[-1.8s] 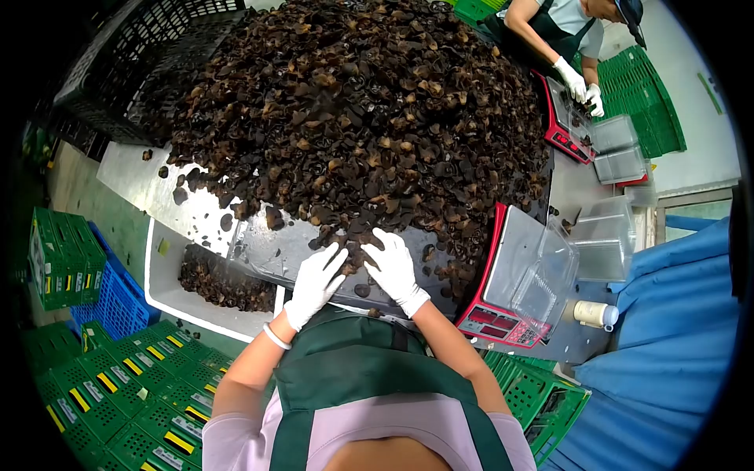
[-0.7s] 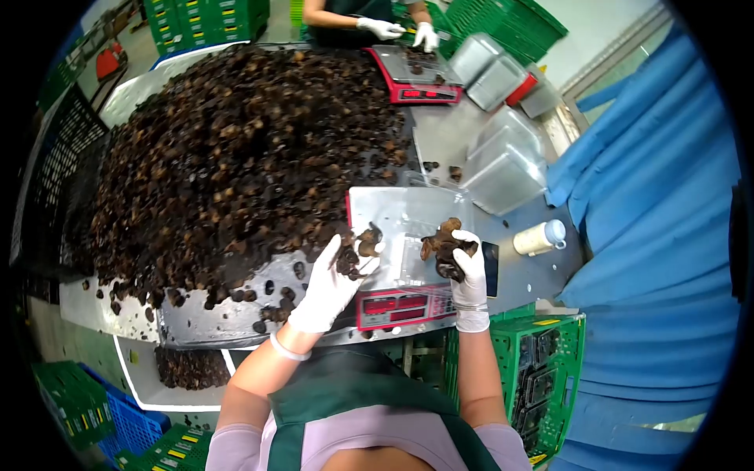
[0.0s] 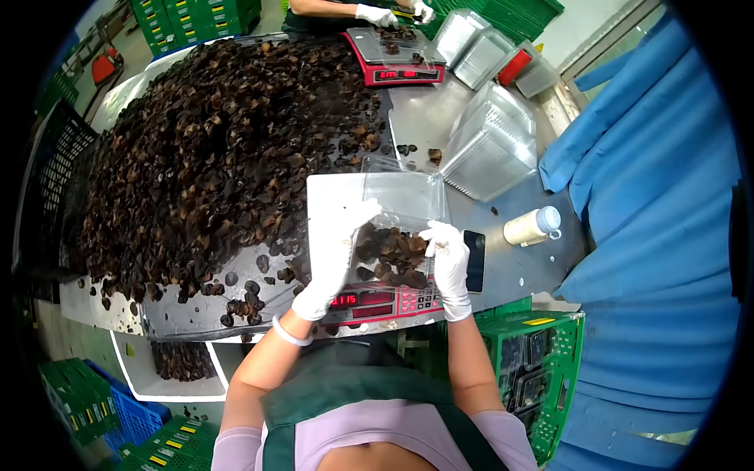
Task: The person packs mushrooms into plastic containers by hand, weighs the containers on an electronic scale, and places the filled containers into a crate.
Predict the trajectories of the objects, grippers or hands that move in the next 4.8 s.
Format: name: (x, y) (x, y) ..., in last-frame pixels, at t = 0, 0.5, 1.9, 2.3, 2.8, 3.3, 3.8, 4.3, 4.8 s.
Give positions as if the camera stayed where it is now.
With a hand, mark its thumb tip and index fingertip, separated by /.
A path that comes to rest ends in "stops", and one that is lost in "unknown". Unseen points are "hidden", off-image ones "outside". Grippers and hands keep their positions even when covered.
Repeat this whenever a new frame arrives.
handful of dark mushrooms: hidden hidden hidden hidden hidden (175, 290) (194, 291) (353, 243) hidden
handful of dark mushrooms: hidden hidden hidden hidden hidden (194, 281) (229, 285) (394, 251) hidden
left hand: (355, 226)/(369, 213) (180, 345)/(179, 340) (164, 326)/(169, 326) (168, 299)/(167, 295) (178, 298)/(178, 295) (181, 298)/(175, 291) (185, 289)/(196, 284) (338, 247)/(342, 239) (327, 322)/(327, 313)
right hand: (435, 234)/(432, 243) (322, 294)/(319, 285) (213, 295)/(212, 282) (213, 289)/(216, 282) (210, 298)/(201, 285) (196, 295)/(191, 283) (230, 271)/(221, 270) (398, 251)/(404, 237) (424, 261)/(422, 253)

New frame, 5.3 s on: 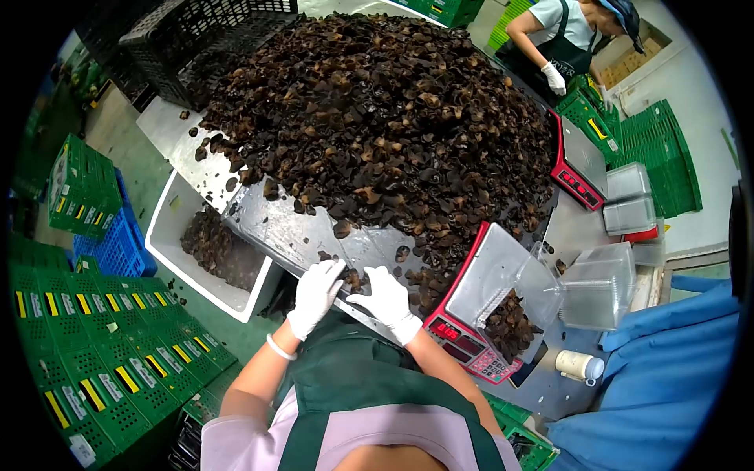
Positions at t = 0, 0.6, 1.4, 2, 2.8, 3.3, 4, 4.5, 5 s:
few dark mushroom pieces: (364, 283) (374, 276) (518, 317) hidden hidden hidden hidden hidden hidden
handful of dark mushrooms: hidden hidden hidden hidden hidden (328, 244) (325, 252) (318, 241) (388, 263)
handful of dark mushrooms: hidden hidden hidden hidden hidden (352, 263) (344, 259) (378, 258) (409, 295)
left hand: (341, 282)/(343, 263) (298, 248)/(308, 247) (341, 270)/(347, 264) (335, 192)/(341, 177) (334, 245)/(341, 228) (312, 253)/(313, 246) (327, 268)/(337, 240) (325, 231)/(331, 227) (384, 240)/(404, 252)
right hand: (351, 296)/(363, 270) (377, 274)/(372, 266) (518, 310)/(531, 308) (378, 188)/(392, 146) (382, 262)/(389, 249) (386, 271)/(387, 261) (328, 272)/(338, 235) (391, 244)/(377, 233) (430, 289)/(414, 267)

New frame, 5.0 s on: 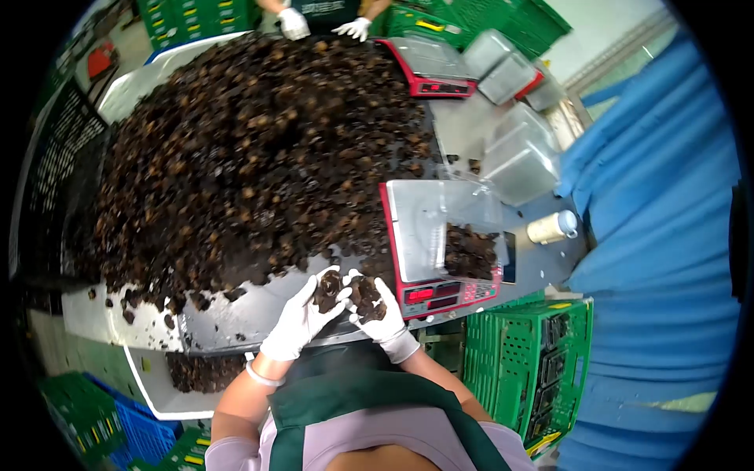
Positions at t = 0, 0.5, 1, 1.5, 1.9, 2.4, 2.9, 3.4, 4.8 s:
clear plastic clamshell container: (472, 231) (472, 231) (472, 231) (472, 231) (472, 231) (472, 231) (472, 231) (472, 231) (469, 263)
handful of dark mushrooms: (329, 290) (463, 237) hidden hidden hidden hidden hidden hidden hidden
handful of dark mushrooms: (366, 298) (498, 246) hidden hidden hidden hidden hidden hidden hidden
left hand: (311, 276)/(334, 271) (459, 227)/(459, 216) (492, 225)/(494, 217) (434, 203)/(430, 193) (330, 272)/(328, 264) (337, 321)/(326, 303) (318, 301)/(318, 293) (378, 276)/(385, 254) (429, 277)/(433, 270)
right hand: (378, 279)/(352, 272) (491, 251)/(500, 227) (509, 233)/(514, 221) (525, 254)/(525, 244) (507, 256)/(507, 244) (450, 210)/(451, 177) (457, 248)/(461, 238) (457, 232)/(454, 209) (488, 290)/(483, 280)

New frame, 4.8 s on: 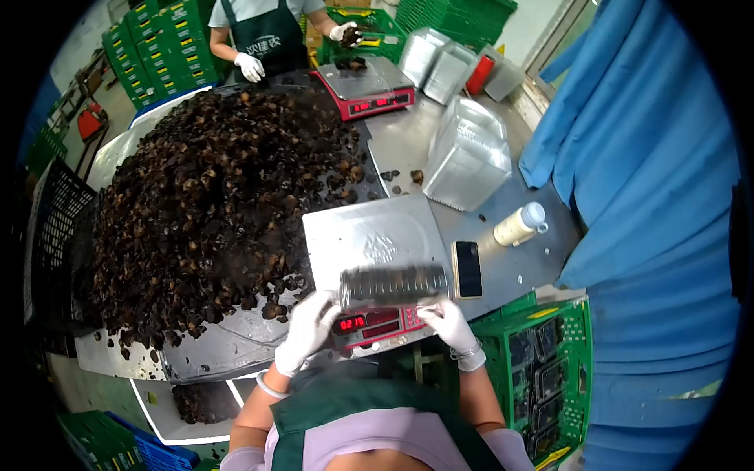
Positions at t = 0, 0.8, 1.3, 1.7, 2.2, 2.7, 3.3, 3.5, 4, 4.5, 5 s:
clear plastic clamshell container: (394, 286) (555, 367) (537, 357) hidden hidden hidden hidden hidden hidden hidden hidden
clear plastic clamshell container: hidden hidden hidden hidden (468, 150) (383, 243) stops
left hand: (335, 308)/(337, 300) (442, 343)/(462, 314) (431, 347)/(440, 324) (372, 365)/(368, 341) (295, 376)/(292, 362) (219, 330)/(204, 314) (239, 361)/(236, 353) (229, 358)/(213, 336) (226, 367)/(208, 340) (241, 366)/(213, 328) (249, 363)/(225, 330)
right hand: (423, 313)/(418, 302) (565, 390)/(584, 383) (552, 354)/(575, 346) (503, 166)/(516, 148) (494, 158)/(506, 159) (360, 313)/(358, 276) (266, 345)/(242, 333) (253, 341)/(232, 312) (265, 329)/(260, 304) (264, 318)/(255, 308) (260, 324)/(258, 315)

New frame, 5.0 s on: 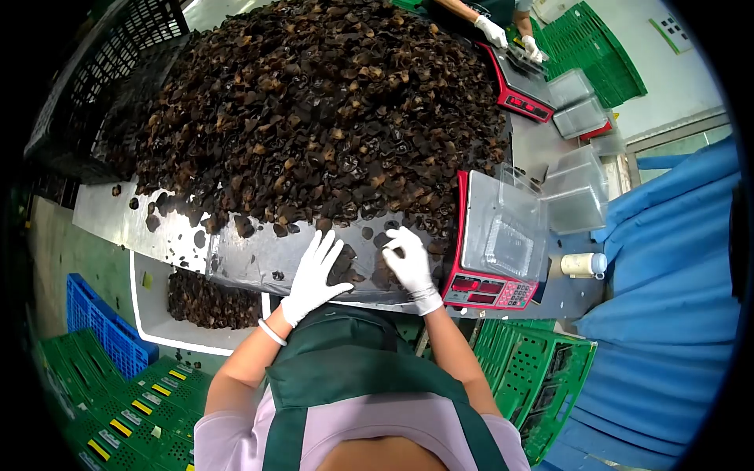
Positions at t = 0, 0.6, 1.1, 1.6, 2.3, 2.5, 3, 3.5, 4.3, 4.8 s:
handful of dark mushrooms: (343, 266) (346, 267) (350, 268) (407, 234) (525, 242) (527, 250) hidden hidden hidden hidden
handful of dark mushrooms: (384, 272) (380, 272) (379, 266) (477, 241) (540, 258) (539, 259) hidden hidden hidden hidden
left hand: (349, 288)/(341, 243) (354, 291)/(345, 241) (344, 275)/(356, 251) (395, 209)/(417, 210) (531, 237)/(534, 222) (526, 230)/(523, 228) (415, 247)/(419, 241) (274, 261)/(284, 257) unknown
right hand: (386, 251)/(389, 242) (378, 266)/(378, 243) (376, 266)/(373, 247) (492, 223)/(476, 213) (561, 241)/(558, 229) (567, 240)/(558, 230) (575, 248)/(569, 239) (414, 247)/(407, 242) unknown

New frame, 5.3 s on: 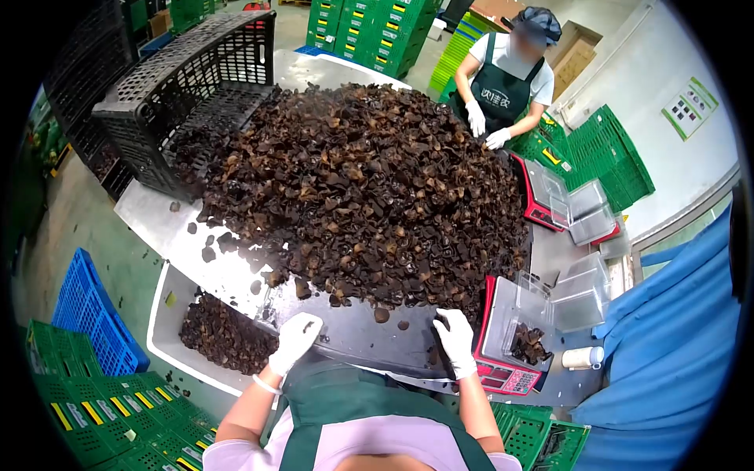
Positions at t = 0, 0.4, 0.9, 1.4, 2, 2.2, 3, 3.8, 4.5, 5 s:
left hand: (318, 323)/(317, 324) (351, 269)/(349, 248) (353, 300)/(358, 289) (354, 338)/(358, 325) (355, 337)/(361, 321) (350, 332)/(356, 315) (357, 339)/(354, 318) (260, 331)/(250, 315) (268, 328)/(260, 312) (364, 342)/(360, 308)
right hand: (434, 322)/(438, 312) (366, 278)/(365, 236) (388, 320)/(387, 297) (367, 337)/(376, 310) (380, 341)/(383, 319) (373, 346)/(382, 316) (378, 355)/(406, 314) (421, 347)/(439, 326) (427, 321)/(428, 317) (402, 351)/(435, 318)

